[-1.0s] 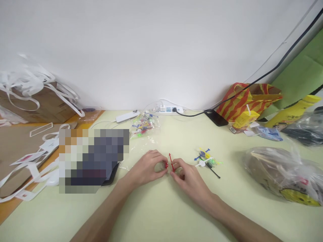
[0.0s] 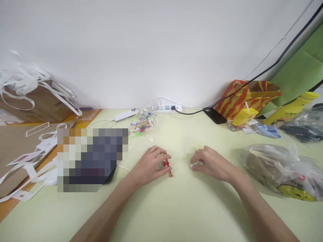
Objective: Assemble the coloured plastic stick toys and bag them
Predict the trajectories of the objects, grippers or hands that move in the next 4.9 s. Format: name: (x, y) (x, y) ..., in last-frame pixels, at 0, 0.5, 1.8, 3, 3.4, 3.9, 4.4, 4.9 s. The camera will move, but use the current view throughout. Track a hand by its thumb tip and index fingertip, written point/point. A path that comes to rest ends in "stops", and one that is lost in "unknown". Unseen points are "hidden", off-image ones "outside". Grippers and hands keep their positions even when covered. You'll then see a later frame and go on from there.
white plastic arrow stick: (195, 163) hidden (172, 160) (172, 162) (172, 159) (171, 158) (172, 157) (173, 155)
left hand: (170, 168)/(172, 160) (168, 168)/(172, 165) (170, 165)/(174, 159) (174, 166)/(172, 164) (172, 162)/(171, 162) (170, 159)/(169, 161) (171, 158)/(170, 161) (172, 156)/(173, 157)
right hand: (192, 166)/(192, 169) (195, 149)/(194, 151) (177, 166)/(177, 172) (179, 170)/(183, 178) (178, 167)/(182, 173) (178, 165)/(182, 172) (180, 163)/(182, 170) (181, 159)/(185, 167)

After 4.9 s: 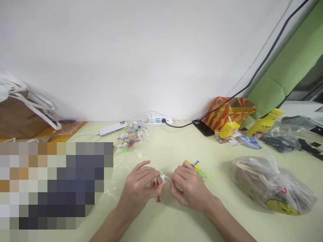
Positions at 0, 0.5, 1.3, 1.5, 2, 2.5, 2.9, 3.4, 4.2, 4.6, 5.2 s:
white plastic arrow stick: (164, 175) (160, 183) (170, 191) (167, 192) (165, 201) (177, 183) (171, 188) (169, 189) (168, 194) stops
white suction cup hub: (163, 177) (162, 184) (167, 187) (166, 187) (166, 196) (168, 185) (165, 185) (165, 186) (165, 185) stops
blue plastic arrow stick: (195, 164) (195, 164) (195, 164) (195, 164) (195, 164) (195, 164) (195, 164) (195, 164) (195, 164) (191, 169) (192, 170)
left hand: (162, 177)/(163, 179) (162, 183)/(163, 184) (166, 184)/(167, 185) (165, 184)/(167, 185) (167, 197)/(170, 193) (168, 186)/(168, 185) (165, 186)/(165, 185) (165, 191)/(168, 180) (165, 188)/(167, 184) (166, 190)/(169, 178) (164, 185)/(169, 174)
right hand: (172, 179)/(176, 190) (168, 186)/(175, 196) (166, 172)/(170, 184) (168, 174)/(169, 185) (169, 184)/(173, 192) (174, 170)/(177, 181) (167, 176)/(171, 184) (168, 177)/(173, 184) (195, 157)/(194, 161) (192, 168)/(192, 163) (196, 169)/(189, 166)

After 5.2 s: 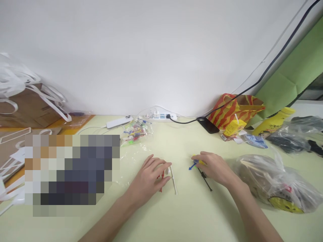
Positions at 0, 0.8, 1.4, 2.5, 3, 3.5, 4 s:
blue plastic arrow stick: (195, 163) (186, 159) (175, 173) (169, 175) (167, 177) (164, 174) (163, 176)
blue suction cup hub: (195, 162) (185, 159) (175, 172) (171, 173) (171, 175) (167, 171) (167, 172)
left hand: (167, 176)/(172, 166) (165, 172)/(170, 159) (172, 180)/(172, 170) (167, 175)/(171, 168) (172, 178)/(170, 178) (167, 174)/(165, 176) (167, 177)/(168, 181)
right hand: (199, 163)/(192, 160) (186, 164)/(186, 158) (177, 175)/(175, 172) (176, 176)/(170, 171) (173, 180)/(168, 175) (181, 171)/(177, 163) (174, 176)/(170, 173)

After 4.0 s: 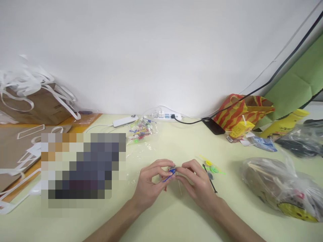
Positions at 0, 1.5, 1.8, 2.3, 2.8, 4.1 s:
blue plastic arrow stick: (171, 175) (176, 170) (177, 176) (176, 173) (176, 174) (187, 177)
blue suction cup hub: (173, 171) (173, 172) (174, 175) (174, 172) (175, 173) (183, 177)
left hand: (173, 177)/(173, 180) (173, 177)/(175, 169) (174, 179)/(177, 172) (174, 178)/(175, 171) (174, 178)/(175, 172) (184, 179)/(185, 177)
right hand: (179, 175)/(175, 172) (177, 173)/(174, 169) (177, 171)/(177, 172) (177, 176)/(178, 181) (177, 177)/(176, 180) (188, 180)/(192, 187)

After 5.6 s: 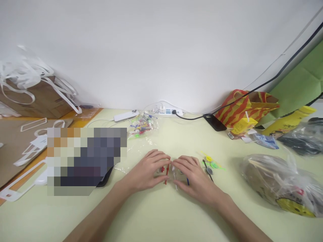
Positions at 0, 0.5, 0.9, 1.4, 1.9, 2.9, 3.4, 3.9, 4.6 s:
red plastic arrow stick: (167, 173) (162, 165) stops
black plastic arrow stick: (208, 171) (208, 171) (217, 182) (218, 181) (196, 175) (191, 174) (197, 173) (195, 179) (195, 178)
black suction cup hub: (209, 171) (209, 171) (210, 172) (208, 172) (194, 172) (191, 165) (192, 168) (192, 172) (191, 173)
left hand: (169, 178)/(175, 166) (170, 184)/(174, 167) (171, 184)/(175, 161) (175, 175)/(183, 166) (187, 185)/(192, 175) (185, 168)/(188, 169) (187, 173)/(190, 174) (191, 177)/(194, 170) (188, 174)/(194, 171)
right hand: (175, 181)/(169, 166) (210, 150)/(208, 152) (209, 176)/(207, 166) (204, 178)/(202, 173) (193, 176)/(191, 173) (194, 168)/(188, 160) (191, 174)/(189, 155) (192, 175)/(197, 172) (194, 178)/(196, 184)

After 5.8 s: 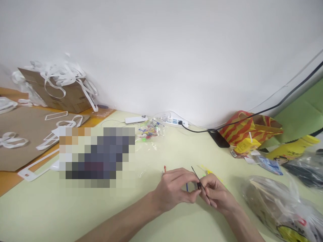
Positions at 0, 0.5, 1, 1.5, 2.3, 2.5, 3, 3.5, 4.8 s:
black plastic arrow stick: (200, 184) (205, 183) (203, 184) (202, 185) (202, 185) (202, 185) (201, 186) (198, 188) (203, 196)
black suction cup hub: (199, 185) (195, 183) (191, 181) hidden hidden hidden hidden hidden hidden
green plastic arrow spinner: (218, 180) (218, 180) (218, 180) (218, 180) (215, 179) (218, 183) (213, 178) (206, 178) (190, 181)
left hand: (196, 187)/(197, 182) (196, 186)/(197, 183) (194, 187)/(193, 182) (196, 188)/(200, 180) (192, 189)/(196, 192) (191, 188)/(197, 192) (193, 193)/(202, 194) (192, 191)/(197, 194) (195, 183)/(195, 180)
right hand: (207, 190)/(205, 198) (201, 187)/(204, 193) (197, 183)/(206, 195) (219, 163)/(220, 174) (218, 185)/(220, 186) (219, 185)/(220, 188) (212, 179)/(215, 183) (208, 174)/(210, 181) (194, 188)/(196, 192)

